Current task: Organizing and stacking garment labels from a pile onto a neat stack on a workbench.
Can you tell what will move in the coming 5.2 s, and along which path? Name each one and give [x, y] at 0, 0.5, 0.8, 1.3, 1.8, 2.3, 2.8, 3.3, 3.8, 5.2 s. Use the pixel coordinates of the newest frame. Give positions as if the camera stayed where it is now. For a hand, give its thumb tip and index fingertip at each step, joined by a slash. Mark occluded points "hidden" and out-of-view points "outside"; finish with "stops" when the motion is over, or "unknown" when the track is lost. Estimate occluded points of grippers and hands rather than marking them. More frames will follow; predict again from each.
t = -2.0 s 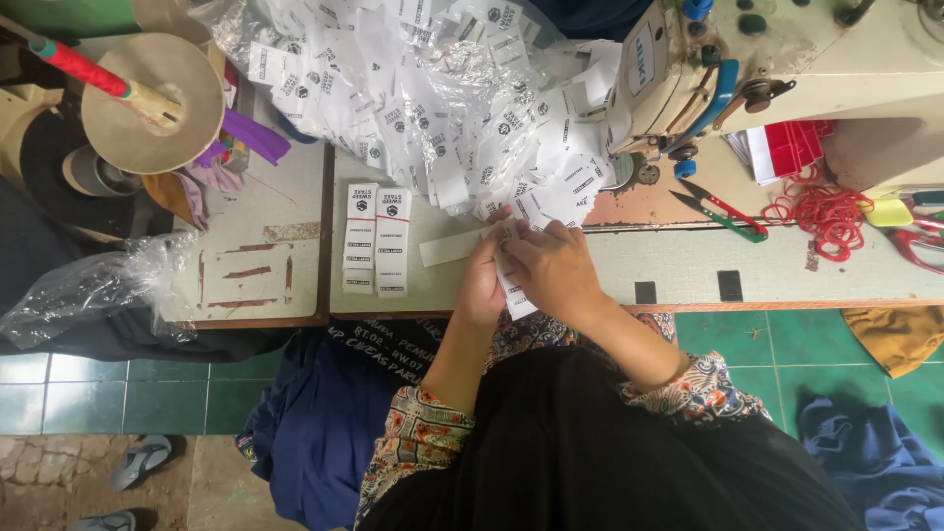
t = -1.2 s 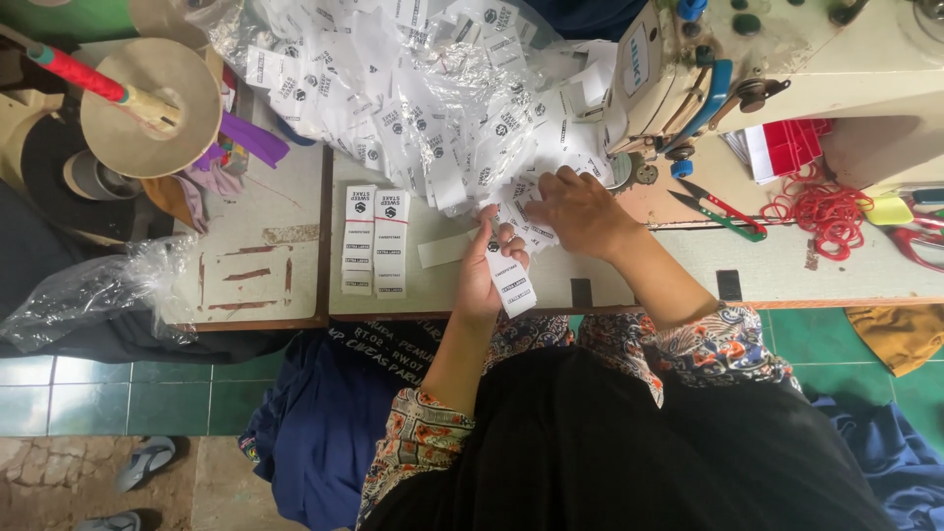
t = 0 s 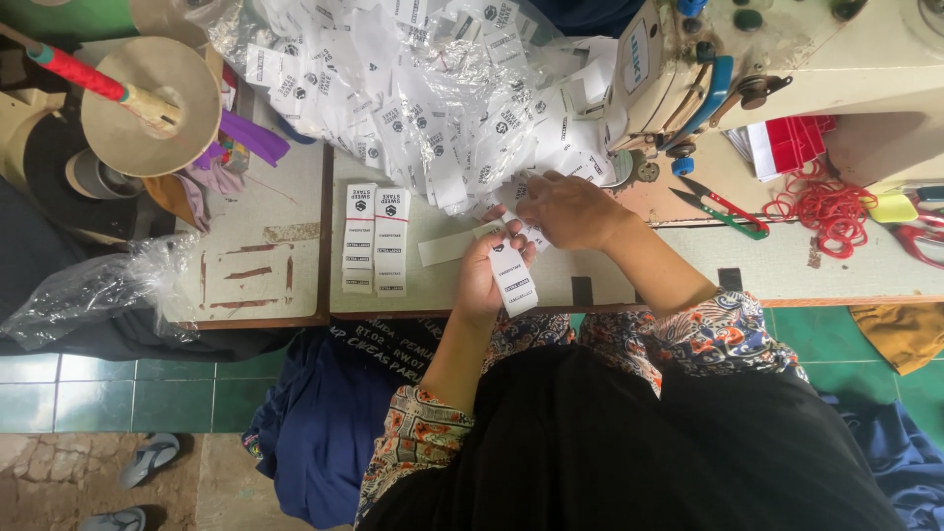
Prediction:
white garment label: hidden hidden hidden [521, 220] [494, 241] [503, 260] hidden hidden hidden hidden
left hand: [506, 236]/[502, 210] [504, 234]/[502, 210] [496, 222]/[500, 207] [480, 216]/[509, 210] [494, 225]/[518, 214] [464, 219]/[486, 205] [476, 218]/[494, 219] [478, 220]/[496, 221] [477, 219]/[496, 220] [488, 220]/[497, 217]
right hand: [542, 217]/[530, 226] [547, 218]/[533, 229] [550, 215]/[540, 220] [526, 268]/[495, 273] [527, 254]/[513, 252] [524, 277]/[532, 263] [561, 215]/[534, 198] [551, 221]/[533, 205] [543, 210]/[535, 209] [514, 253]/[509, 252]

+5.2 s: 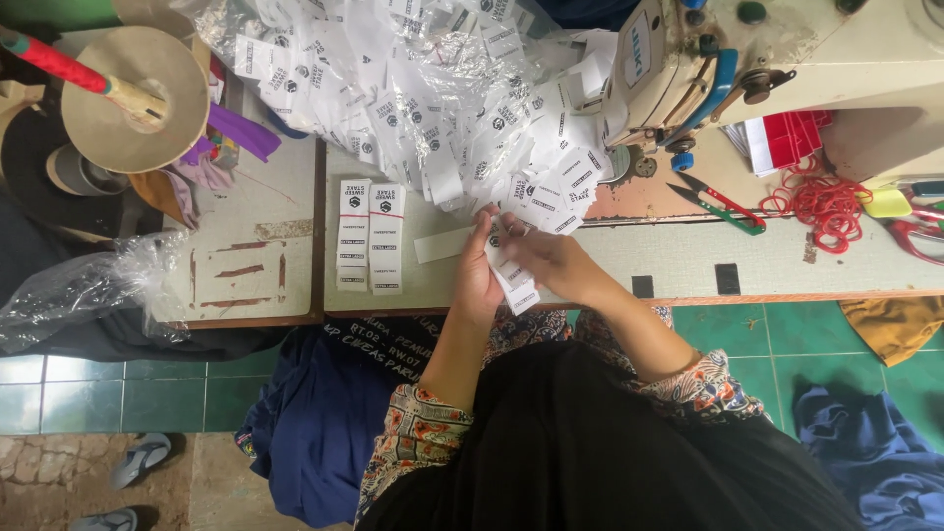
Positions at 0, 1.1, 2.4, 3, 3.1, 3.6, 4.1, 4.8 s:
left hand: [485, 215]/[494, 212] [474, 216]/[490, 222] [475, 216]/[491, 222] [458, 214]/[499, 218] [447, 219]/[493, 210] [475, 213]/[491, 217] stops
right hand: [512, 249]/[506, 248] [587, 186]/[605, 174] [577, 174]/[584, 171] [514, 245]/[506, 237] [522, 266]/[515, 257] [517, 241]/[513, 238] [522, 155]/[519, 155] [553, 171]/[540, 162]

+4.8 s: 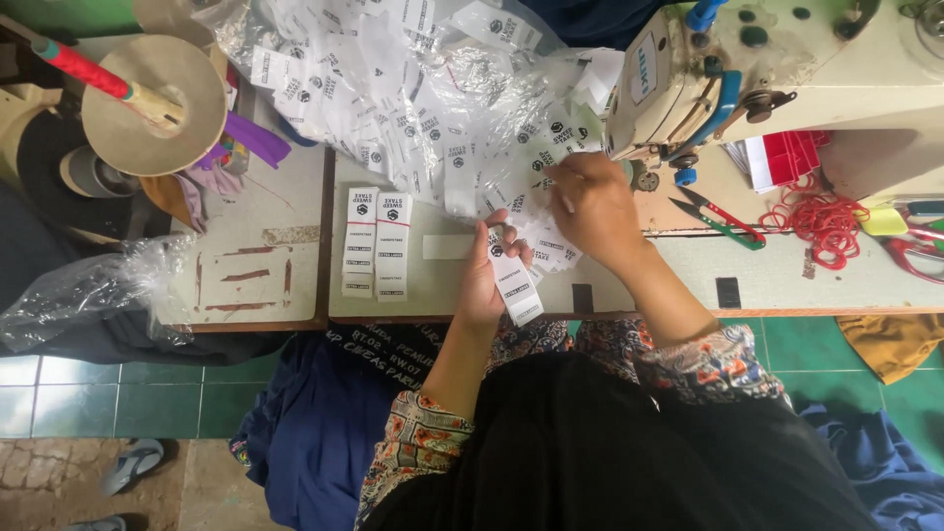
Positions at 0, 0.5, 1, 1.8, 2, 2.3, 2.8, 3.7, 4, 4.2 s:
white garment label: hidden hidden hidden hidden hidden [548, 201] [508, 274] hidden hidden hidden
white garment label: hidden hidden hidden hidden hidden hidden hidden [534, 207] [521, 244] [505, 269]
left hand: [480, 223]/[501, 221] [502, 228]/[506, 224] [462, 229]/[501, 221] [477, 225]/[494, 219] [477, 225]/[495, 227] [476, 225]/[497, 230] [469, 217]/[512, 219] [496, 229]/[513, 214] [466, 219]/[480, 214] [466, 217]/[484, 220]
right hand: [558, 185]/[547, 176] [525, 191]/[517, 190] [527, 275]/[505, 280] [526, 207]/[534, 180] [524, 213]/[532, 194] [530, 199]/[529, 197] [495, 247]/[485, 237] [519, 202]/[519, 202] [515, 217]/[530, 210] [513, 256]/[521, 235]

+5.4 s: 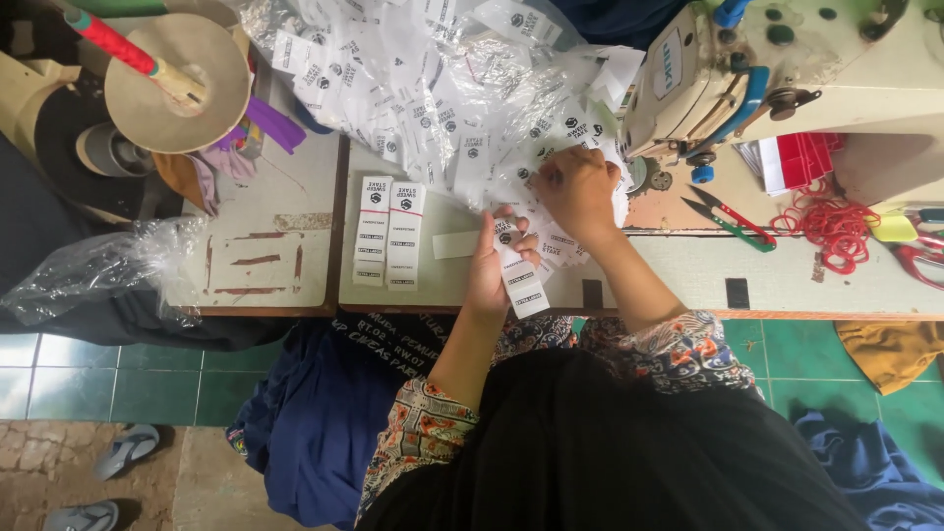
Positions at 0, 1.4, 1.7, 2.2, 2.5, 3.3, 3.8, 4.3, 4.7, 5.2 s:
white garment label: hidden hidden hidden hidden hidden hidden hidden hidden [547, 158] [510, 211]
left hand: [487, 215]/[509, 213] [512, 225]/[534, 223] [508, 221]/[521, 206] [485, 219]/[500, 209] [484, 218]/[501, 206] [465, 220]/[507, 203] [489, 214]/[498, 201] [488, 219]/[503, 211] [488, 218]/[506, 213] [466, 214]/[506, 213]
right hand: [545, 178]/[547, 179] [524, 213]/[514, 224] [571, 162]/[560, 159] [506, 196]/[539, 174] [513, 193]/[528, 182] [517, 244]/[520, 222] [527, 216]/[535, 198] [536, 174]/[542, 161] [551, 167]/[535, 156] [544, 219]/[537, 208]

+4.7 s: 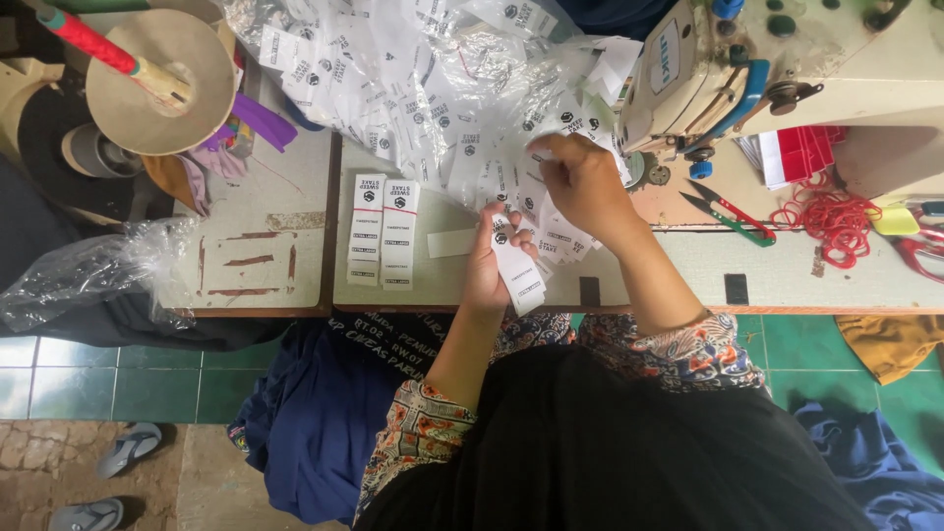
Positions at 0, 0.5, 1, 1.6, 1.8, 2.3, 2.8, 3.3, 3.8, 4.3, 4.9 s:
white garment label: [543, 153] [506, 208] [508, 240] hidden hidden hidden hidden hidden hidden hidden hidden
white garment label: hidden hidden hidden hidden hidden [551, 170] [557, 271] [513, 260] hidden hidden hidden
left hand: [484, 214]/[502, 209] [461, 211]/[502, 209] [470, 220]/[499, 195] [482, 215]/[501, 210] [483, 215]/[500, 219] [485, 213]/[504, 216] [477, 213]/[508, 213] [468, 200]/[525, 195] [480, 216]/[507, 212] [482, 215]/[510, 218] [482, 210]/[512, 219]
right hand: [547, 163]/[531, 151] [540, 217]/[533, 205] [526, 263]/[526, 273] [516, 278]/[515, 270] [545, 208]/[540, 197] [555, 173]/[554, 160] [563, 236]/[536, 239] [504, 224]/[497, 222] [560, 159]/[555, 149] [529, 178]/[515, 146] [531, 206]/[514, 213]

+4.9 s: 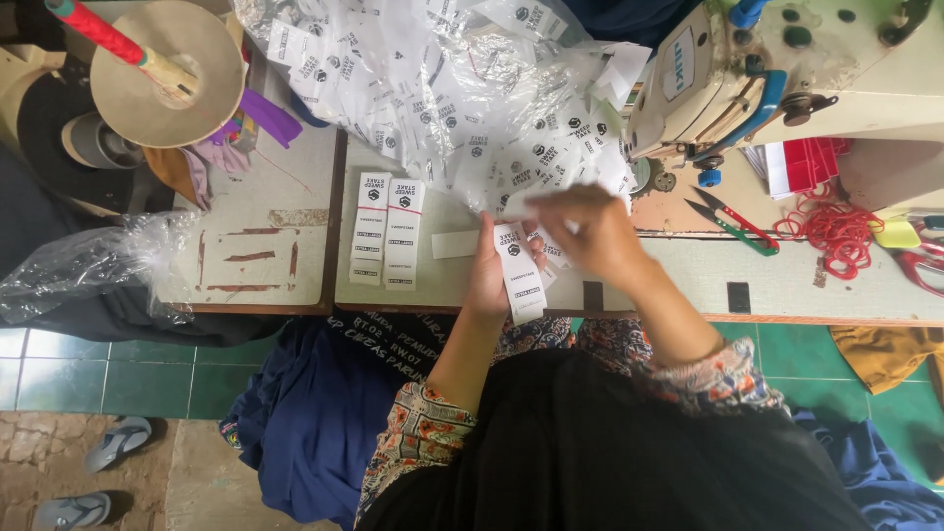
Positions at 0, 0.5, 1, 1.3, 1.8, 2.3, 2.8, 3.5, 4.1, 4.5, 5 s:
white garment label: [528, 204] [514, 254] hidden hidden hidden hidden hidden hidden hidden hidden hidden
white garment label: hidden hidden hidden hidden hidden [559, 175] [534, 291] hidden hidden hidden hidden
white garment label: hidden hidden hidden hidden hidden hidden hidden hidden hidden [551, 177] [523, 265]
left hand: [488, 212]/[519, 223] [484, 219]/[511, 205] [474, 207]/[499, 207] [479, 205]/[497, 208] [491, 215]/[504, 216] [485, 215]/[507, 216] [485, 219]/[529, 223] [488, 215]/[520, 213] [500, 216]/[521, 221] [496, 215]/[522, 223] [480, 202]/[534, 207]
right hand: [539, 211]/[523, 217] [537, 271]/[521, 267] [531, 286]/[534, 238] [521, 294]/[524, 256] [547, 180]/[559, 177] [542, 175]/[552, 175] [533, 243]/[499, 234] [578, 157]/[571, 144] [555, 168]/[551, 161] [585, 173]/[566, 174] [521, 226]/[506, 218]

